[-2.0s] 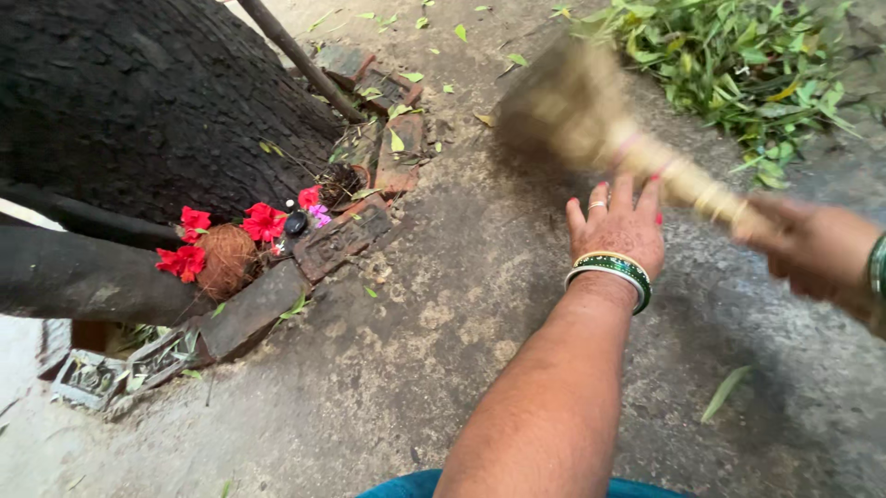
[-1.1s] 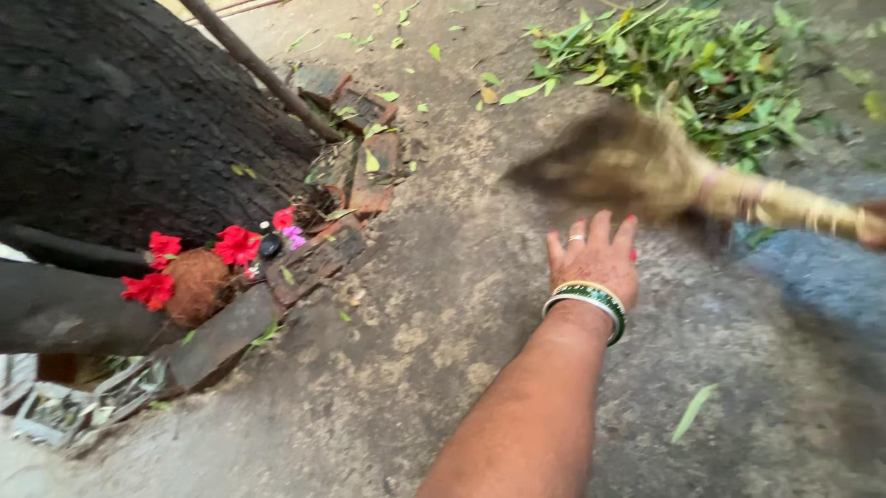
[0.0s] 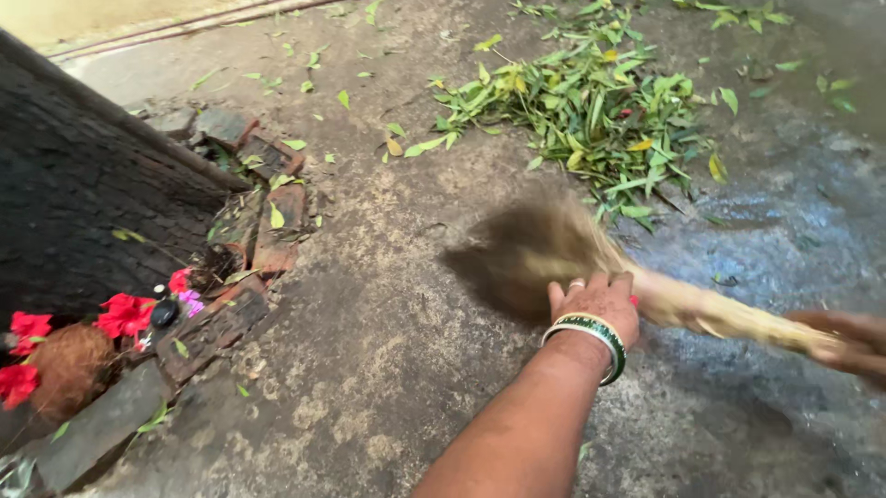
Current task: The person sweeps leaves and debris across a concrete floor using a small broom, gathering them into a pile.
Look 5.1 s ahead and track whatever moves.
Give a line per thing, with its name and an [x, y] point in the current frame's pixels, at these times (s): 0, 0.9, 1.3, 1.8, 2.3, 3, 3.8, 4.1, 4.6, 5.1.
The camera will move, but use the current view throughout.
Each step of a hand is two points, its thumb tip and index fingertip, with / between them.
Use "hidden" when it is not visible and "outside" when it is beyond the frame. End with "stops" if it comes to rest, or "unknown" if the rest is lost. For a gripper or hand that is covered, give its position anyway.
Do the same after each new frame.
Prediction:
small straw hand broom: [644, 293] [613, 175] [662, 249] [518, 216] [758, 352] [744, 207] [875, 204] outside [813, 193] outside
left hand: [626, 301]/[625, 272] [645, 191]/[616, 206] [643, 309]/[612, 278] [530, 235]/[504, 230] [730, 351]/[698, 333] [717, 256]/[699, 240] [799, 356]/[754, 317] [795, 343]/[751, 330] [739, 321]/[712, 338] [748, 331]/[716, 357]
right hand: [731, 309]/[730, 286] [646, 237]/[624, 239] [822, 172]/[778, 204] [840, 125]/[810, 154] [845, 112]/[807, 146] [710, 224]/[705, 234] [831, 211]/[822, 215] outside [787, 204]/[795, 205] [855, 302]/[848, 313]

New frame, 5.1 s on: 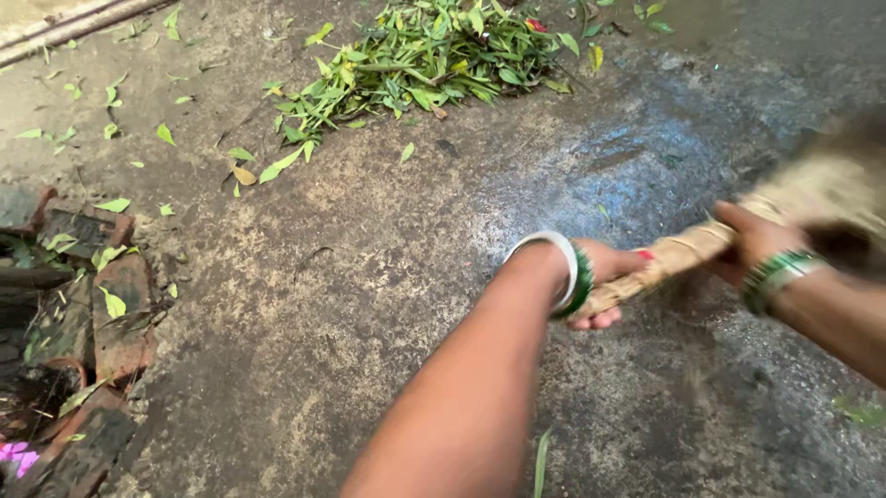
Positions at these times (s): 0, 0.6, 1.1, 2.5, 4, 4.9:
small straw hand broom: [761, 210] [674, 249] [557, 159] [500, 138] [479, 97] [529, 44]
pile of green leaves: [429, 62] [429, 62] [429, 62] [415, 65] [376, 60] [383, 33]
left hand: [647, 262]/[627, 296] [508, 298]/[493, 330] [409, 278]/[411, 299] [440, 214]/[437, 258] [458, 235]/[469, 254] [577, 185]/[559, 193]
right hand: [719, 203]/[716, 214] [619, 239]/[621, 261] [519, 184]/[518, 194] [455, 178]/[452, 185] [457, 174]/[462, 169] [538, 157]/[547, 140]

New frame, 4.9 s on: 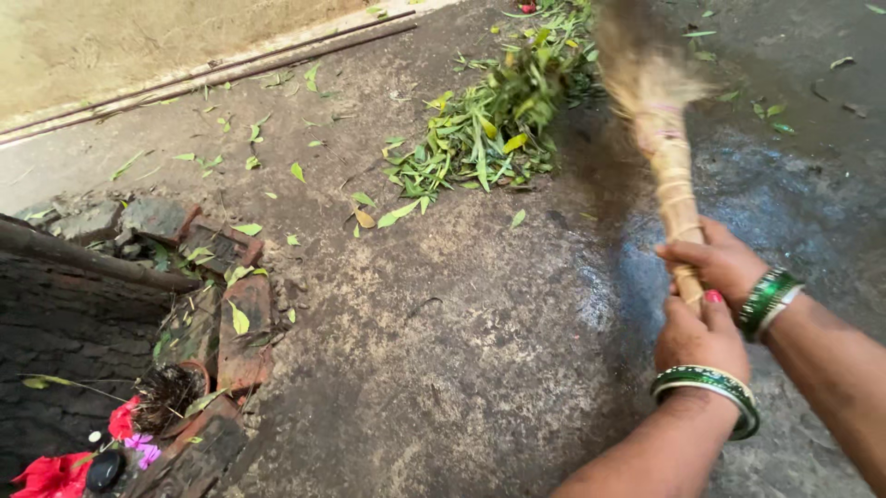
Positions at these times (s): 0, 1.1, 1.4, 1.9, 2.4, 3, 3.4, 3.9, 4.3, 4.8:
small straw hand broom: [667, 149] outside [775, 187] outside outside outside outside outside outside outside
left hand: [714, 289]/[684, 290] outside/[853, 332] [802, 263]/[748, 256] [814, 246]/[811, 191] outside outside outside outside outside outside
right hand: [661, 249]/[667, 232] [841, 315]/[858, 317] [786, 265]/[781, 243] outside outside outside outside outside outside outside

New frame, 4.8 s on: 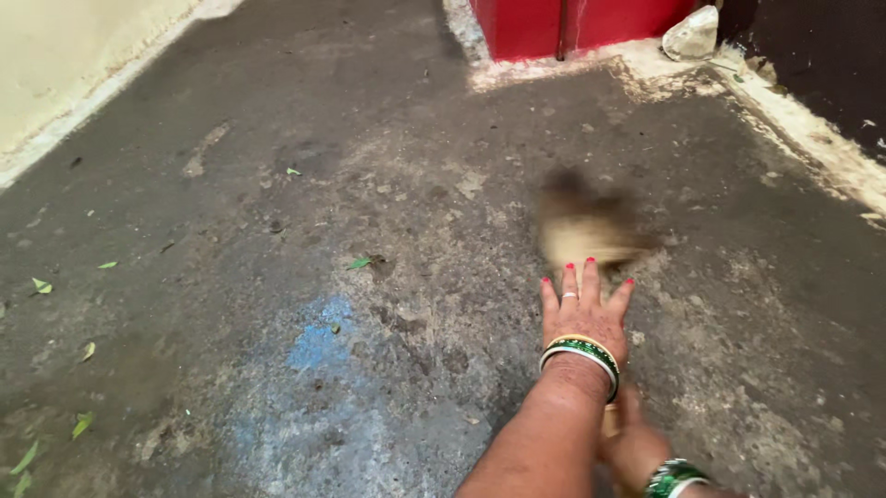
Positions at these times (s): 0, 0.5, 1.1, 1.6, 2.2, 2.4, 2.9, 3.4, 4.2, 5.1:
small straw hand broom: [581, 256] [708, 213] [325, 320] [379, 275] [317, 238] [317, 279] outside [222, 246] [64, 369] [86, 391]
left hand: [610, 321]/[627, 279] [585, 305]/[593, 264] [447, 305]/[451, 259] [266, 349]/[252, 303] [198, 335]/[179, 290] [173, 337]/[148, 294] [51, 358]/[13, 312] [143, 361]/[138, 301] [196, 311]/[197, 268] [229, 288]/[233, 249]
right hand: [599, 417]/[605, 396] [680, 314]/[698, 285] [445, 368]/[438, 350] [416, 357]/[419, 313] [381, 329]/[391, 287] [362, 340]/[370, 312] [166, 393]/[170, 348] [320, 296]/[321, 256] [253, 351]/[240, 325] [261, 360]/[249, 341]

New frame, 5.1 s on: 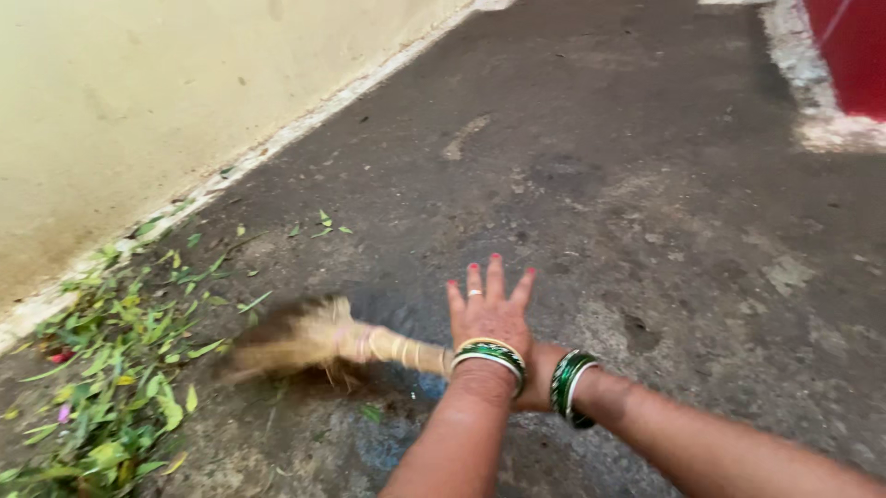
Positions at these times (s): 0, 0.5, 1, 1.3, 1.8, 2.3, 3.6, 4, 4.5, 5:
small straw hand broom: [363, 342] [783, 262] [737, 324] [775, 362] outside outside [387, 358] [636, 233] [398, 306] [609, 164]
left hand: [518, 309]/[531, 268] [606, 336]/[629, 293] [748, 402]/[765, 361] [791, 474]/[816, 433] [818, 477]/[850, 437] [807, 470]/[857, 428] [444, 399]/[468, 341] [427, 384]/[454, 331] [465, 350]/[481, 306] [419, 348]/[440, 295]
right hand: [506, 386]/[495, 357] [736, 354]/[779, 335] [754, 446]/[767, 450] outside outside outside [445, 445]/[451, 426] [564, 329]/[574, 325] [494, 397]/[486, 367] [517, 337]/[507, 291]

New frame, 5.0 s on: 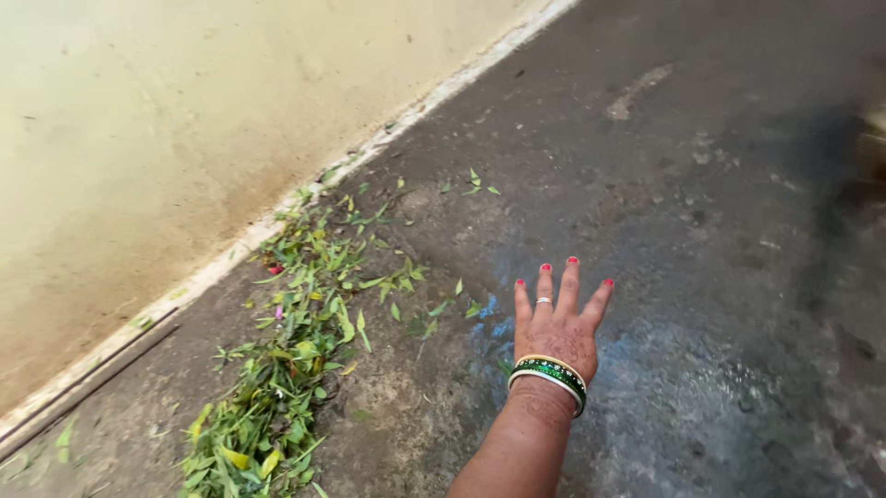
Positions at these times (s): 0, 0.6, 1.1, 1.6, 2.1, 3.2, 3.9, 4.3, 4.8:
small straw hand broom: [875, 138] [560, 199] [694, 203] [503, 186] [509, 189] [397, 213] [470, 144] [346, 202] [375, 175]
pile of green leaves: [288, 353] [288, 353] [288, 353] [288, 353] [288, 353] [288, 353] [288, 353] [306, 302] [274, 309]
left hand: [574, 328]/[605, 278] [624, 233]/[667, 178] [578, 237]/[604, 189] [528, 210]/[542, 163] [516, 212]/[519, 172] [474, 156]/[465, 120] [408, 190]/[402, 165] [397, 206]/[388, 183] [347, 236]/[338, 214]
right hand: [682, 335]/[677, 282] [702, 286]/[680, 236] [716, 267]/[729, 258] [626, 263]/[625, 223] [573, 284]/[558, 262] [459, 247]/[452, 228] [493, 182]/[499, 166] [434, 210]/[427, 189] [412, 208]/[417, 197]

